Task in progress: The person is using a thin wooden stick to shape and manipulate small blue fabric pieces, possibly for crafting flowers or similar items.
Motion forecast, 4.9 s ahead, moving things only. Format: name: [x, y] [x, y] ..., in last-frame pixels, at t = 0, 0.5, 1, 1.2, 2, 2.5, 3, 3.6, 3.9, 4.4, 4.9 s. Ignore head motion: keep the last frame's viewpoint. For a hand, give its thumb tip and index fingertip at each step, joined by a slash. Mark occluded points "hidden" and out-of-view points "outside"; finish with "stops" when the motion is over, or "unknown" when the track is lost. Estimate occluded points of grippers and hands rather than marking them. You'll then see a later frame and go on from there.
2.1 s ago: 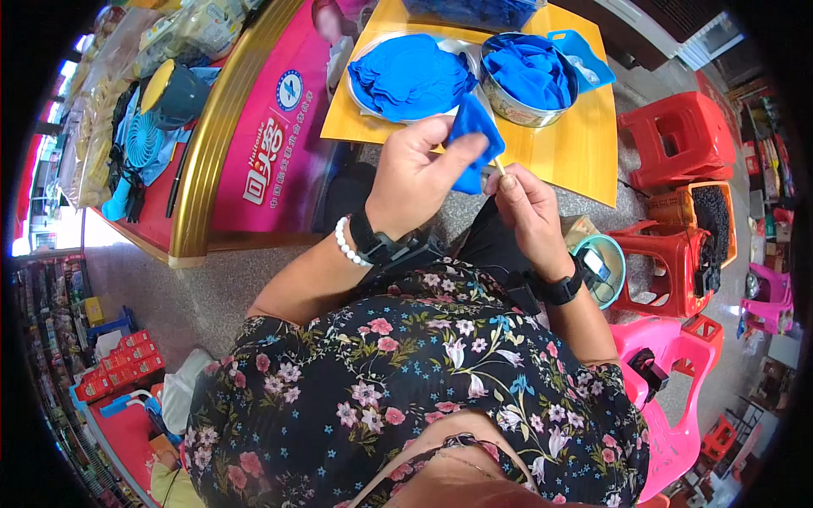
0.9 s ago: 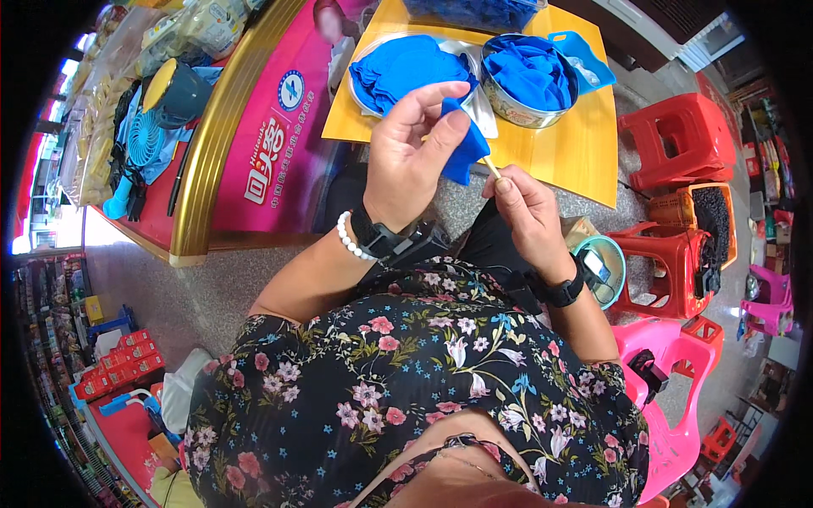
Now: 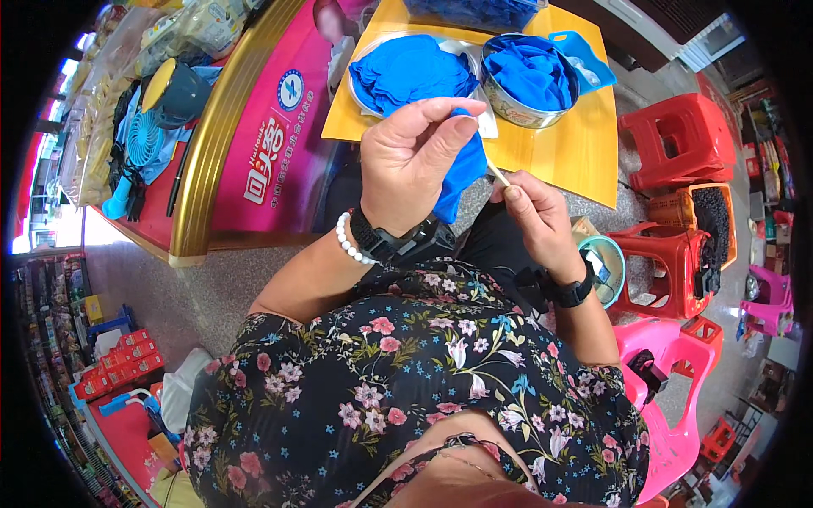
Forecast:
small blue fabric piece: [462, 163] [480, 172] [460, 168] [453, 172] [472, 144] [469, 137] [476, 140] [463, 162] [467, 160] [466, 150] [469, 134]
thin wooden stick: [494, 169] [496, 187] [498, 173] [493, 177] [504, 153] [502, 163] [504, 167] [494, 172] [499, 165] [501, 173] [504, 160]
left hand: [471, 123]/[476, 107] [492, 131]/[502, 119] [484, 148]/[490, 138] [478, 160]/[481, 148] [508, 225]/[486, 112] [480, 158]/[458, 153] [494, 157]/[466, 163] [465, 140]/[458, 152] [475, 143]/[460, 154] [449, 125]/[454, 131] [447, 119]/[461, 132]
right hand: [508, 188]/[496, 201] [505, 190]/[489, 216] [518, 189]/[509, 208] [517, 195]/[513, 213] [517, 178]/[506, 190] [510, 182]/[500, 194] [508, 180]/[496, 196] [499, 184]/[488, 193] [507, 180]/[498, 190] [509, 186]/[493, 201] [513, 177]/[499, 196]

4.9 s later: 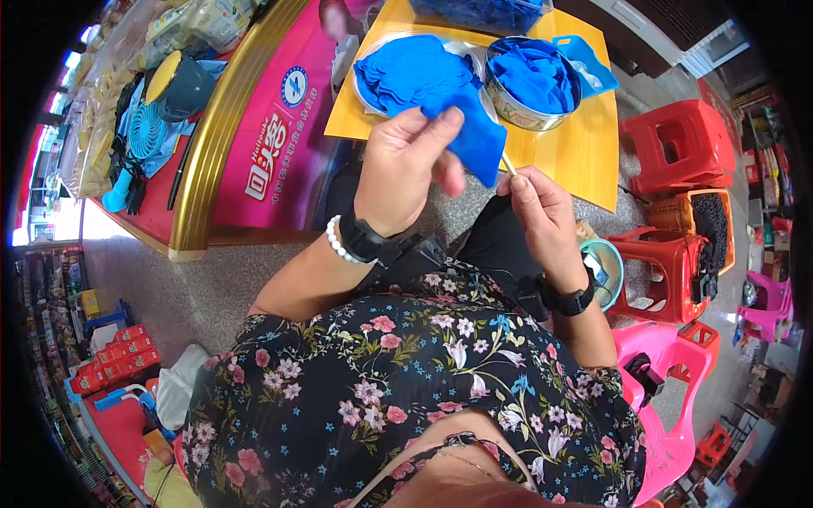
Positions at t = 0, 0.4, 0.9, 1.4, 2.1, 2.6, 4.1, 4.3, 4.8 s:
small blue fabric piece: [474, 135] [472, 120] [466, 110] [478, 120] [476, 141] [486, 141] [485, 124] [486, 124] [490, 135]
thin wooden stick: [507, 161] [498, 164] [495, 152] [499, 157] [498, 184] [503, 178] [501, 157] [503, 157] [500, 170]
left hand: [452, 118]/[466, 132] [457, 121]/[473, 121] [469, 111]/[478, 106] [469, 112]/[485, 115] [500, 152]/[501, 152] [477, 142]/[467, 149] [475, 128]/[486, 127] stops
right hand: [515, 178]/[501, 197] [508, 176]/[493, 199] [507, 176]/[491, 200] [511, 175]/[496, 199] [502, 190]/[491, 207] [509, 184]/[494, 205] [513, 178]/[497, 200] [514, 179]/[500, 203] [510, 186]/[493, 212]

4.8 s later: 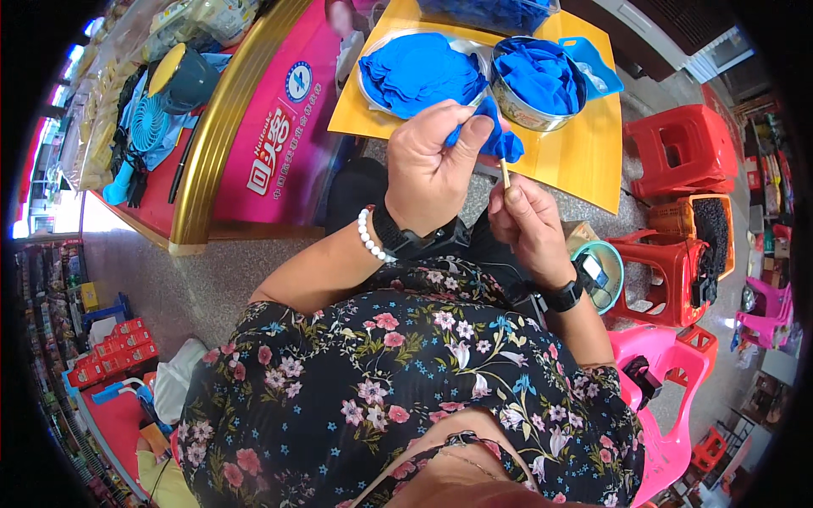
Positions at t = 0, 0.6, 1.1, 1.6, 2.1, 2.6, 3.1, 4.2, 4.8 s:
small blue fabric piece: [495, 133] [485, 133] [478, 124] [486, 117] [490, 115] [479, 113] [470, 142] [481, 150] [470, 143]
thin wooden stick: [504, 169] [497, 165] [498, 159] [506, 158] [507, 159] [499, 151] [492, 190] hidden [494, 179]
left hand: [483, 124]/[486, 124] [481, 117]/[490, 125] [484, 121]/[491, 118] [469, 108]/[478, 100] [472, 109]/[482, 101] [474, 101]/[484, 93] [502, 142]/[506, 144] [511, 142]/[507, 145] [446, 100]/[455, 114]
right hand: [514, 185]/[496, 212] [509, 183]/[493, 206] [510, 180]/[496, 203] [516, 187]/[502, 206] [519, 183]/[499, 207] [512, 173]/[496, 197] [495, 194]/[487, 217] [503, 188]/[491, 210] [504, 187]/[490, 214]

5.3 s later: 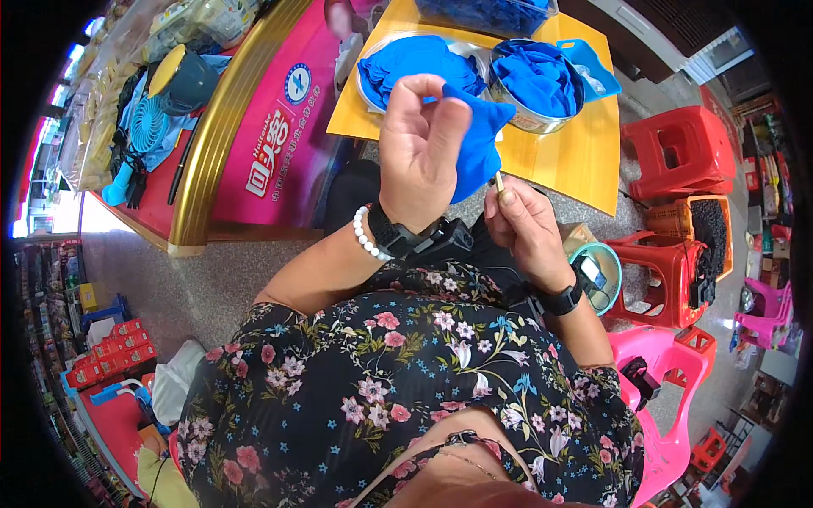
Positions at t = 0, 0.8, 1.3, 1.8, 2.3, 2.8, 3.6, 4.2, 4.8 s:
small blue fabric piece: [478, 137] [494, 146] [477, 150] [484, 159] [475, 152] [490, 160] [426, 108] [478, 179] [474, 151]
thin wooden stick: hidden hidden hidden hidden hidden hidden [516, 157] [540, 127] [525, 135]
left hand: [454, 97]/[454, 99] [498, 144]/[481, 146] [463, 111]/[463, 118] [475, 118]/[467, 122] [464, 104]/[467, 112] [483, 123]/[475, 126] [422, 73]/[426, 69] [497, 141]/[498, 145] [476, 113]/[476, 113]

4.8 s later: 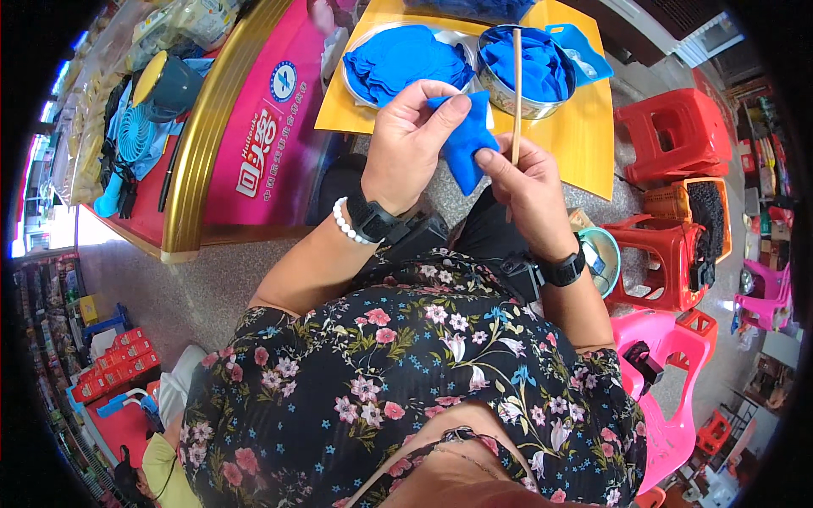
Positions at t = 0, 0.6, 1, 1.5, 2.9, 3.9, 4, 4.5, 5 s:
small blue fabric piece: [465, 140] [481, 141] [493, 140] [481, 135] [489, 138] [447, 71] [446, 70] [458, 82] [482, 104]
thin wooden stick: [517, 121] [538, 123] [548, 135] [550, 131] [575, 122] [490, 130] [487, 131] [494, 137] [521, 134]
left hand: [465, 101]/[466, 100] [454, 102]/[458, 105] [452, 142]/[466, 145] [462, 121]/[469, 125] [475, 125]/[481, 132] [425, 85]/[439, 96] [427, 86]/[439, 93] [445, 98]/[447, 101] [477, 133]/[477, 133]
right hand: [482, 156]/[479, 154] [517, 137]/[503, 146] [523, 144]/[509, 143] [510, 145]/[509, 135] [528, 135]/[521, 132] [514, 170]/[498, 167] [513, 171]/[497, 166] [517, 167]/[502, 163] [527, 155]/[511, 154]

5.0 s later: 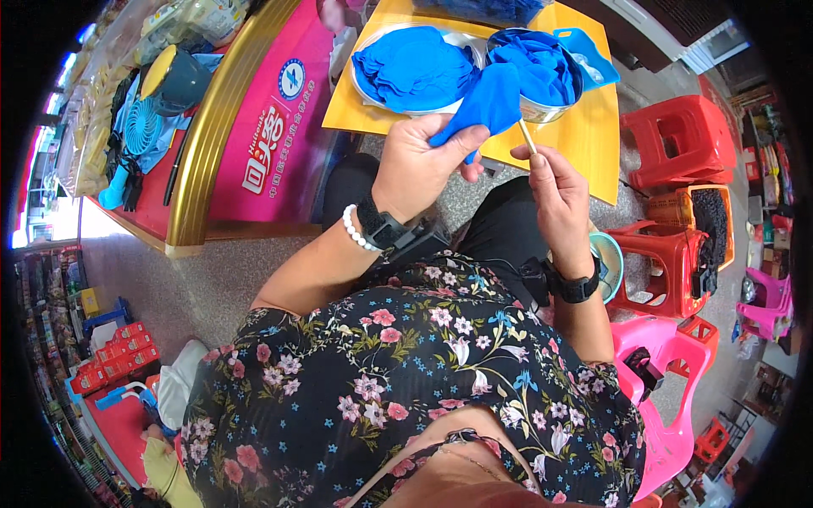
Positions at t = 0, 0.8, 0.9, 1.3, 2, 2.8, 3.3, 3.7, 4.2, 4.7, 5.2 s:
small blue fabric piece: [489, 107] [471, 111] [471, 112] [488, 111] [488, 133] [466, 133] [472, 140] [473, 141] [464, 136] [478, 146] [476, 143]
thin wooden stick: [527, 137] [490, 161] [498, 156] [521, 142] [506, 160] [496, 151] [499, 156] [503, 155] [499, 154] [497, 168] hidden
left hand: [483, 135]/[483, 135] [482, 134]/[481, 131] [485, 142]/[482, 137] [482, 136]/[487, 130] [486, 143]/[463, 154] [443, 94]/[461, 88] [475, 125]/[477, 117] [472, 115]/[467, 130] [456, 98]/[457, 81] [468, 109]/[467, 107] [466, 107]/[460, 109]
right hand: [533, 158]/[517, 156] [507, 175]/[492, 176] [513, 172]/[498, 173] [528, 162]/[513, 163] [516, 170]/[496, 176] [509, 175]/[492, 182] stops

